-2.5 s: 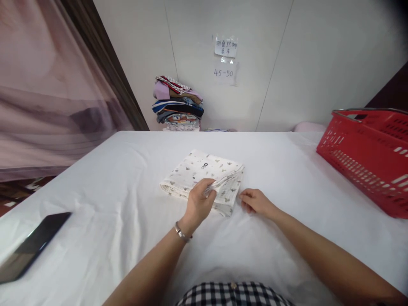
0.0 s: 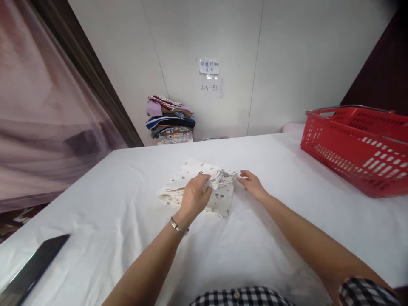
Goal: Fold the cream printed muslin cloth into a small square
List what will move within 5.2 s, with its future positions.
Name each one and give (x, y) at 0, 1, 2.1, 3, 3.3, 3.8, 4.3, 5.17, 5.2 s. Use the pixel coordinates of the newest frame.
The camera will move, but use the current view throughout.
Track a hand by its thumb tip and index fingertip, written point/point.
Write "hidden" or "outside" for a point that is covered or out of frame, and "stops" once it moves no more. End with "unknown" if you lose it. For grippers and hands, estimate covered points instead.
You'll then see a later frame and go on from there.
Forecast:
cream printed muslin cloth: (200, 184) (202, 182) (176, 169) (205, 183) (203, 183) (203, 184) (203, 186) (207, 186) (207, 186)
left hand: (206, 187)/(212, 178) (212, 195)/(221, 192) (126, 126)/(124, 126) (222, 205)/(227, 205) (220, 207)/(225, 206) (221, 209)/(226, 208) (222, 213)/(228, 207) (173, 210)/(174, 202) (169, 209)/(168, 201)
right hand: (237, 180)/(238, 173) (235, 166)/(230, 166) (175, 124)/(173, 130) (236, 172)/(230, 170) (236, 171)/(229, 171) (236, 172)/(231, 171) (221, 173)/(219, 162) (206, 195)/(207, 183) (206, 195)/(207, 183)

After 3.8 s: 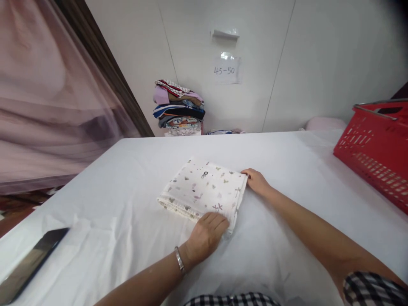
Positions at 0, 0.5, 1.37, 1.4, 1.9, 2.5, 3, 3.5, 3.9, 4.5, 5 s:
cream printed muslin cloth: (205, 190) (204, 195) (209, 194) (210, 194) (213, 192) (209, 193) (208, 195) stops
left hand: (223, 227)/(229, 226) (223, 234)/(232, 227) (168, 219)/(170, 209) (165, 216)/(164, 206) (172, 196)/(168, 185) (163, 198)/(167, 193) (169, 195)/(169, 190) (166, 198)/(163, 204) (169, 202)/(173, 199) (175, 195)/(174, 200) (176, 195)/(181, 193)
right hand: (245, 178)/(239, 175) (227, 181)/(226, 165) (208, 204)/(210, 188) (208, 203)/(210, 187) (208, 202)/(210, 187) (206, 201)/(207, 186) (204, 204)/(199, 190) (206, 198)/(202, 187) (204, 201)/(201, 189) (199, 215)/(193, 199) (202, 206)/(198, 192)

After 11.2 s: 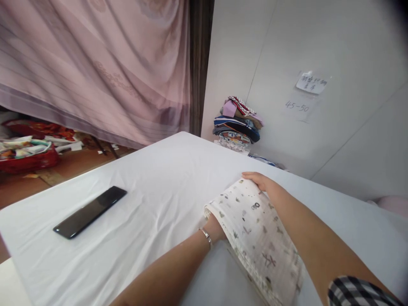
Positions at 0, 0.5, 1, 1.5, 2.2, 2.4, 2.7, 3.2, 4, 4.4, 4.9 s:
cream printed muslin cloth: hidden (256, 235) (257, 235) (253, 241) (262, 237) (262, 237) (262, 237) (261, 233) (270, 241) (277, 247) (279, 251)

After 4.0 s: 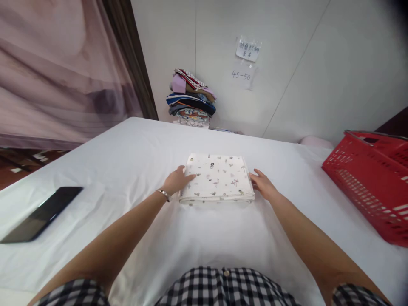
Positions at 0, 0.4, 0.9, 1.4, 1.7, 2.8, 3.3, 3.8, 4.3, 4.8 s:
left hand: (195, 175)/(185, 168) (199, 200)/(202, 185) (189, 193)/(196, 185) (185, 196)/(192, 185) (180, 193)/(189, 183) (180, 196)/(190, 186) (190, 196)/(201, 184) (194, 196)/(207, 185) (247, 184)/(243, 180) (244, 169)/(237, 170)
right hand: (249, 174)/(253, 170) (255, 188)/(257, 185) (250, 187)/(255, 180) (247, 192)/(255, 181) (244, 194)/(252, 184) (249, 203)/(255, 182) (251, 206)/(256, 185) (253, 206)/(254, 187) (252, 188)/(252, 175) (248, 183)/(249, 170)

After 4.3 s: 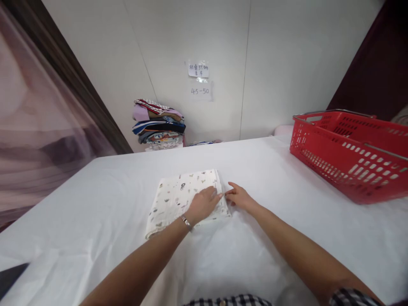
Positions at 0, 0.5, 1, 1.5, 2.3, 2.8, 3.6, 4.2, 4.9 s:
left hand: (220, 195)/(217, 191) (217, 179)/(212, 182) (215, 182)/(210, 181) (214, 183)/(211, 183) (212, 177)/(213, 182) (211, 186)/(217, 183) (215, 180)/(215, 180) (214, 172)/(215, 174) (210, 178)/(212, 178)
right hand: (228, 196)/(228, 182) (224, 193)/(224, 178) (223, 189)/(223, 179) (224, 181)/(224, 172) (216, 189)/(219, 177) (218, 195)/(221, 182) (224, 176)/(222, 176) (218, 178)/(217, 178) (220, 175)/(220, 178)

